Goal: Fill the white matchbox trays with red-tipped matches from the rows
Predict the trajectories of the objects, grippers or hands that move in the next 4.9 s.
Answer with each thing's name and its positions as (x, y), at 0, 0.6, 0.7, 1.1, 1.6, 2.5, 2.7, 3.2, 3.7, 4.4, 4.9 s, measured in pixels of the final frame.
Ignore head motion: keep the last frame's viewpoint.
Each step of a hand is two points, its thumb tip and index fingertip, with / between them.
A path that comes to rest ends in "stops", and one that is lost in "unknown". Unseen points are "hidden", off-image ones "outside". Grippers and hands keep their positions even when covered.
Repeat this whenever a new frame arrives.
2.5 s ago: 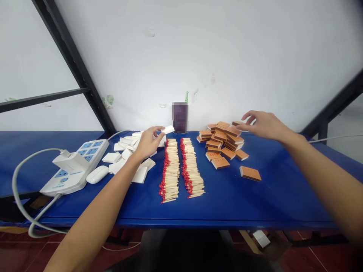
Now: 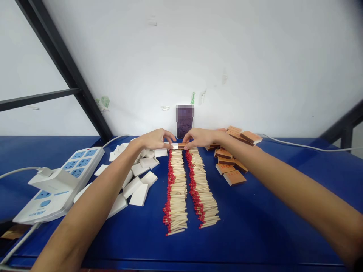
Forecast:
white matchbox tray: (175, 146) (176, 147) (177, 146) (177, 138) (235, 182) (283, 268) (278, 266) (264, 255) (250, 255) (231, 257) (231, 256)
orange matchbox sleeve: (184, 146) (194, 135) (200, 132) (242, 164) (261, 184) hidden hidden hidden (268, 188) stops
left hand: (173, 148)/(176, 144) (171, 148)/(174, 145) (171, 148)/(175, 144) (172, 140)/(173, 139) (222, 176)/(220, 178) (260, 250)/(252, 261) (247, 247)/(243, 249) outside outside (223, 269)/(215, 240) (225, 267)/(217, 240)
right hand: (185, 149)/(184, 150) (195, 139)/(194, 137) (200, 136)/(198, 131) (243, 172)/(234, 159) (267, 188)/(256, 177) (180, 141)/(175, 140) (180, 142)/(178, 143) (218, 175)/(218, 181) (265, 267)/(252, 245) (225, 224)/(214, 225) (230, 229)/(223, 233)

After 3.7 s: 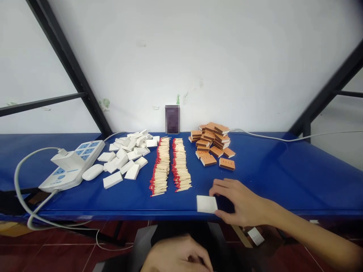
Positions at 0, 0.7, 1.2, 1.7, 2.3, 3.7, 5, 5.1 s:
white matchbox tray: (207, 204) (192, 203) (193, 204) (187, 207) stops
left hand: outside (185, 210)/(183, 195) (188, 211)/(185, 196) (181, 214)/(179, 202) (182, 214)/(179, 193) (183, 214)/(182, 199) stops
right hand: (217, 212)/(211, 200) (191, 186)/(186, 188) (196, 190)/(192, 194) (193, 191)/(189, 193) (192, 190)/(191, 194) stops

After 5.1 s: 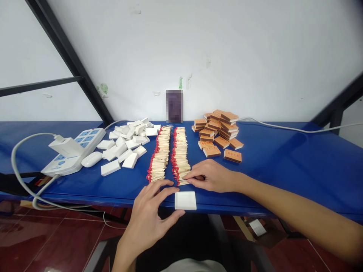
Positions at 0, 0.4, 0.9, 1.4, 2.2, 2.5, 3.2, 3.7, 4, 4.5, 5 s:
white matchbox tray: (185, 200) (186, 201) (186, 201) (186, 202) (186, 202) (186, 202) (187, 203) (186, 209) stops
left hand: (179, 207)/(179, 193) (179, 207)/(179, 193) (180, 208)/(180, 193) (181, 208)/(180, 194) (180, 209)/(179, 194) (180, 209)/(179, 194) (181, 211)/(180, 195) (180, 217)/(178, 203) stops
right hand: (189, 181)/(190, 187) (189, 182)/(189, 187) (189, 181)/(187, 186) (189, 180)/(187, 186) (189, 180)/(186, 185) (189, 180)/(184, 184) (187, 177)/(185, 180) (189, 187)/(188, 191) (191, 188)/(191, 193) (191, 184)/(192, 190) (189, 182)/(191, 187)

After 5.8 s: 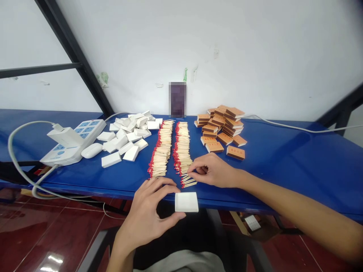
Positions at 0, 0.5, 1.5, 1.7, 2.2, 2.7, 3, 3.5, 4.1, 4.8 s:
white matchbox tray: (187, 202) (186, 202) (187, 202) (187, 194) (188, 194) (187, 192) (187, 193) (187, 193) (182, 185) (184, 187)
small bunch of red-tipped matches: (189, 181) (189, 181) (188, 180) (188, 179) (189, 177) (187, 188) (188, 196) (186, 190) (183, 188) (183, 191)
left hand: (182, 210)/(179, 195) (181, 210)/(179, 195) (182, 210)/(179, 197) (182, 203)/(179, 190) (183, 202)/(179, 189) (183, 200)/(179, 187) (183, 201)/(179, 187) (183, 201)/(179, 188) (180, 194)/(175, 183) (183, 194)/(178, 183)
right hand: (190, 175)/(191, 179) (190, 173)/(190, 177) (191, 183)/(192, 185) (191, 179)/(194, 182) (192, 178)/(194, 176) (192, 189)/(192, 189) (194, 184)/(193, 181) (196, 177)/(197, 178) (196, 174)/(198, 174) (187, 190)/(183, 190)

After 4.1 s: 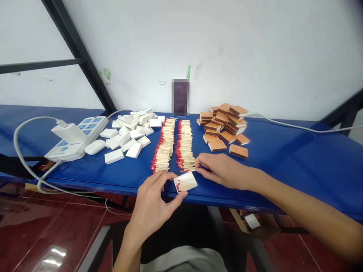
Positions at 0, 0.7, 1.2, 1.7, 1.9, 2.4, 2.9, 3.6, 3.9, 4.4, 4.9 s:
white matchbox tray: (185, 182) (187, 184) (190, 189) (190, 189) (190, 190) stops
small bunch of red-tipped matches: (186, 185) (186, 187) (189, 192) (190, 193) (190, 194) stops
left hand: (183, 191)/(178, 180) (186, 191)/(181, 180) (186, 194)/(183, 181) (188, 195)/(183, 183) (188, 197)/(182, 185) stops
right hand: (199, 171)/(201, 171) (190, 187)/(186, 187) (193, 169)/(191, 170) (197, 173)/(194, 176) (197, 173)/(191, 174) (193, 170)/(192, 172) (196, 171)/(194, 173) (195, 170)/(197, 174) (193, 172)/(193, 174) stops

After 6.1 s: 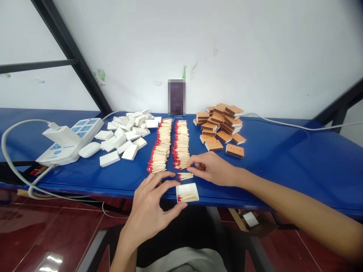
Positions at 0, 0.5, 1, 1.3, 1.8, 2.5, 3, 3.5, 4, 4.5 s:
small bunch of red-tipped matches: (185, 176) (185, 176) (185, 176) (185, 176) (185, 176) (185, 176) (185, 175) (186, 176) (187, 175) (186, 188)
right hand: (189, 170)/(189, 173) (188, 169)/(188, 171) (188, 170)/(189, 171) (188, 171)/(189, 173) (187, 169)/(186, 171) (187, 179)/(183, 174) (190, 174)/(190, 175) (193, 172)/(192, 172) (190, 176)/(193, 175) (188, 181)/(187, 181)

